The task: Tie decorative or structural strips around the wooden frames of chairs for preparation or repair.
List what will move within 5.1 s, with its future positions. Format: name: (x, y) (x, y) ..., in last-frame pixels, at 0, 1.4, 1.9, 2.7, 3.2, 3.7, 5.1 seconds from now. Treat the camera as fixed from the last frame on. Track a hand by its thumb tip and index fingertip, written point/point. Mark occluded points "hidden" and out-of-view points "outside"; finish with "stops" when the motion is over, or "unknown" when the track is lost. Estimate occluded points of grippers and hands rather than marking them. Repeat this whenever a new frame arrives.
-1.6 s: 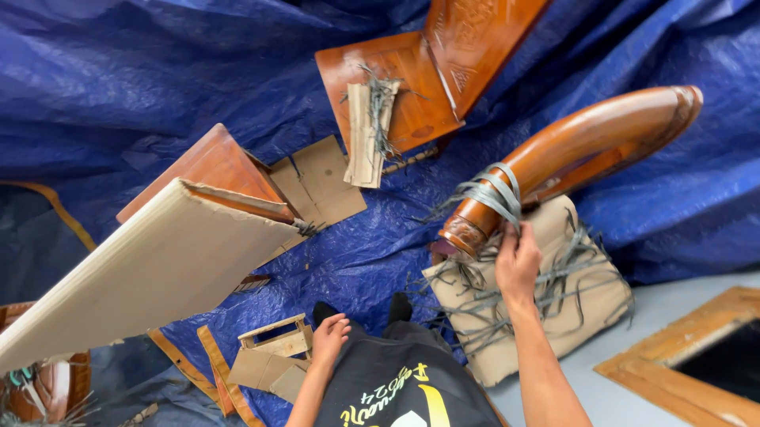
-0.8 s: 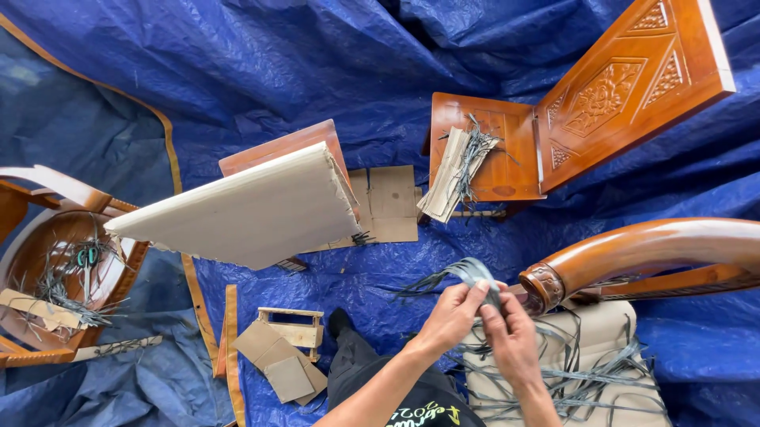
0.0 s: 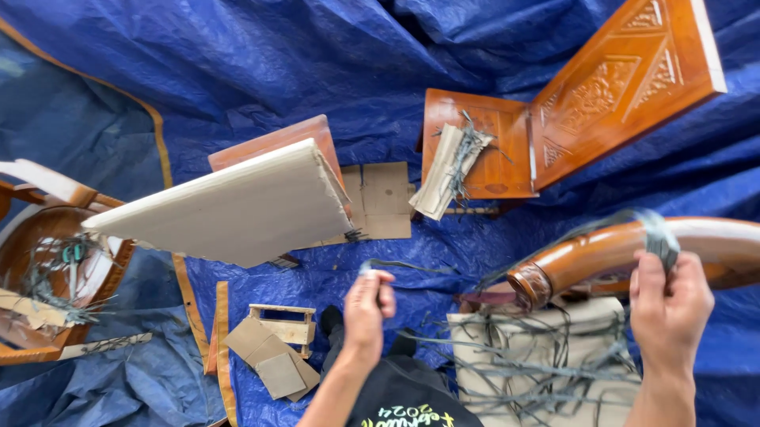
wooden chair with cardboard-wrapped backrest: (252, 204) (252, 204) (242, 186) (230, 189) (232, 189) (219, 179) (229, 181)
bundle of grey plastic strips: (651, 231) (441, 221) stops
single grey plastic strip: (398, 264) (364, 262) (329, 238) (280, 203) (308, 199) (301, 194) (308, 200)
left hand: (373, 275)/(392, 280) (179, 247)/(146, 243) (146, 226)/(125, 200) (147, 228)/(131, 218) (42, 203)/(78, 181) (209, 170)/(226, 163) (329, 152)/(331, 149)
right hand: (640, 257)/(641, 266) (370, 221)/(369, 205) (292, 157)/(320, 143) (293, 144)/(313, 131) (327, 131)/(331, 117) (326, 124)/(323, 118) (320, 135)/(308, 132)

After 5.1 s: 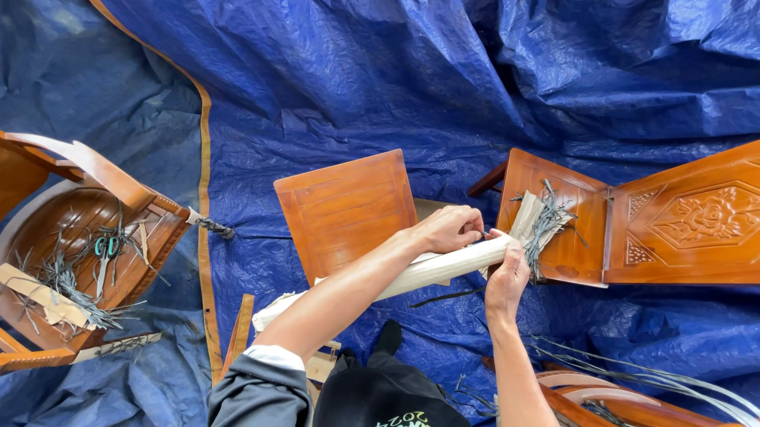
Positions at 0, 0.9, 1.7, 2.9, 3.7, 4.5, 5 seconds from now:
wooden chair with cardboard-wrapped backrest: (370, 251) (313, 221) stops
single grey plastic strip: (463, 291) (400, 216) (404, 247) (404, 242) (419, 241) (425, 240) (437, 238)
left hand: (479, 239)/(477, 233) (332, 222)/(337, 224) (314, 261)/(317, 253) (300, 254)/(305, 259) (297, 259)/(302, 271) (296, 260)/(301, 273) (288, 246)/(292, 257)
right hand: (511, 240)/(486, 229) (423, 271)/(422, 257) (326, 278)/(327, 275) (310, 278)/(307, 267) (312, 242)/(326, 252) (315, 252)/(327, 256) (322, 252)/(330, 257)

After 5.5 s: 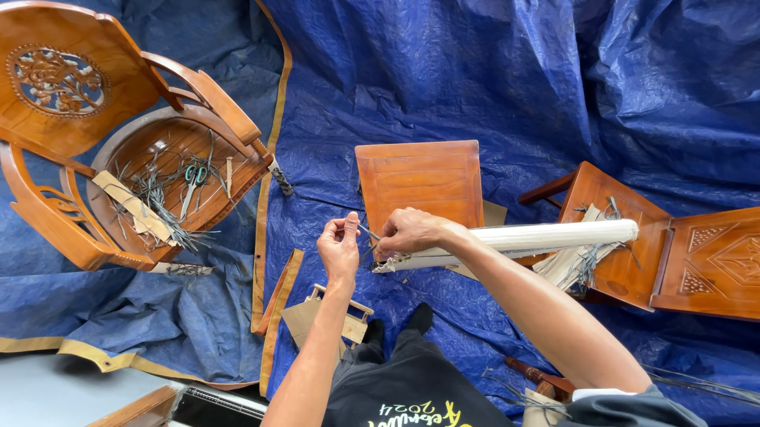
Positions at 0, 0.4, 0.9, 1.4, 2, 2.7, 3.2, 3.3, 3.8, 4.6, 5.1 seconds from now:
single grey plastic strip: (517, 251) (517, 250) (517, 248) (514, 251) (516, 252) (519, 254) (515, 253) (514, 255) (506, 251) (508, 248) (495, 242)
left hand: (355, 216)/(357, 226) (377, 241)/(383, 257) (390, 251)/(387, 241) (401, 247)/(389, 239) (396, 245)/(386, 238) (395, 251)/(391, 241) (396, 250)/(394, 248) (393, 251)/(394, 250) (384, 245)/(382, 244) (389, 264)/(393, 283) (405, 275)/(406, 282)
right hand: (383, 247)/(388, 258) (385, 237)/(390, 255) (386, 231)/(391, 247) (382, 237)/(389, 248) (378, 241)/(382, 247) (387, 248)/(386, 245) (384, 235)/(386, 240) (384, 229)/(387, 236) (380, 215)/(382, 222) (401, 181)/(398, 185) (403, 255)/(399, 252)

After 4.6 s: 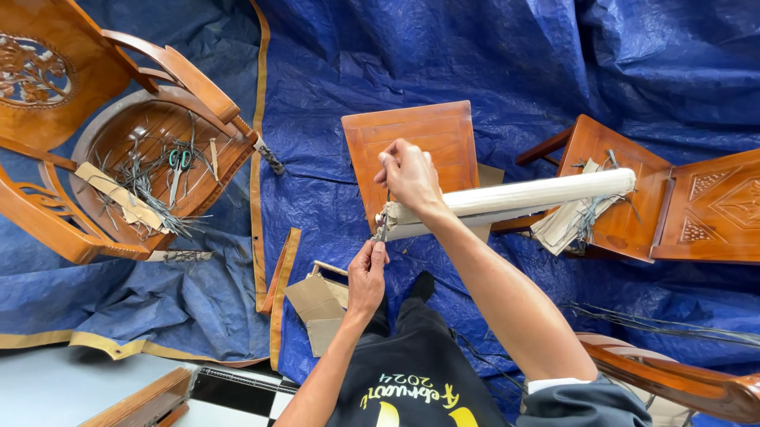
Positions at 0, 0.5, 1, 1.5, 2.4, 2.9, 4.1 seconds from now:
single grey plastic strip: (499, 213) (486, 209) (474, 203) (474, 198) (480, 215) (479, 199) (417, 206)
left hand: (380, 244)/(388, 264) (397, 254)/(399, 261) (371, 184)/(382, 181) (378, 166)/(380, 169) (383, 209)/(386, 201) (386, 218)/(381, 218) (385, 223)/(384, 226)
right hand: (381, 158)/(379, 163) (393, 234)/(389, 232) (384, 227)/(373, 229) (386, 235)/(374, 241) (400, 241)/(393, 230) (394, 187)/(402, 190) (384, 186)/(388, 196)

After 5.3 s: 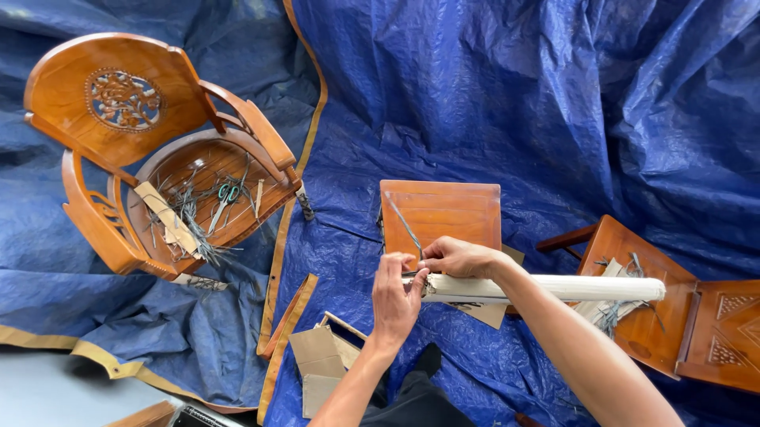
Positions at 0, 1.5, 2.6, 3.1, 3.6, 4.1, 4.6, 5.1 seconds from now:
wooden chair with cardboard-wrapped backrest: (465, 255) (465, 255) (465, 255) (465, 255) (465, 255) (487, 247) (483, 239) (474, 225)
single grey plastic strip: (416, 255) (418, 280) (414, 272) (412, 269) (436, 276) (549, 285) (548, 270) (533, 227)
left hand: (428, 267)/(415, 260) (417, 279)/(414, 278) (419, 272)/(414, 278) (420, 283)/(418, 289) (412, 289)/(408, 279) (442, 280)/(432, 254) (453, 276)/(443, 264) (453, 285)/(453, 264)
right hand: (423, 265)/(428, 276) (416, 274)/(415, 271) (408, 264)/(421, 267) (414, 250)/(422, 254) (465, 228)/(463, 221) (588, 268)/(597, 273) (546, 237)/(582, 250) (547, 210)/(567, 208)

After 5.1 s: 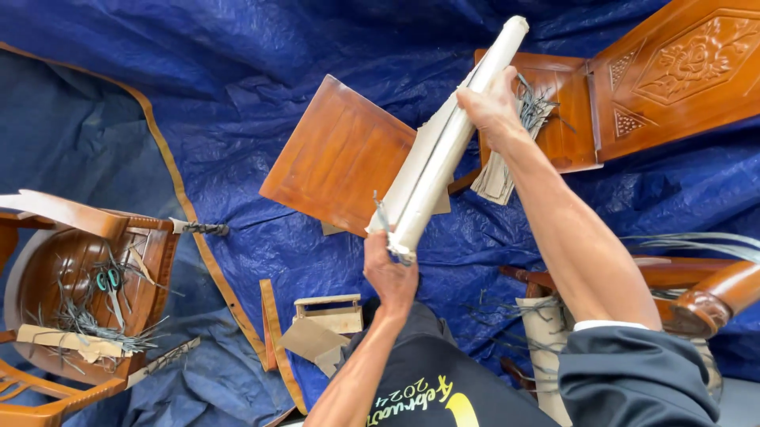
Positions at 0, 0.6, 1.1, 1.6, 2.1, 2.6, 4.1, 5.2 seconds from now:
wooden chair with cardboard-wrapped backrest: (398, 166) (404, 173) (433, 187) stops
single grey plastic strip: (430, 160) (437, 155) (509, 229) stops
single grey plastic strip: hidden hidden hidden hidden outside outside (624, 363) (510, 76)
left hand: (406, 250)/(392, 231) (431, 252)/(417, 231) (424, 305)/(403, 277) (480, 349)/(484, 333) (568, 367)/(576, 353) outside outside (487, 128)/(496, 112)
right hand: (465, 97)/(490, 76) (452, 117)/(484, 86) (620, 364)/(609, 351) (703, 420)/(736, 417) outside outside (632, 390)/(610, 373) (530, 120)/(524, 108)

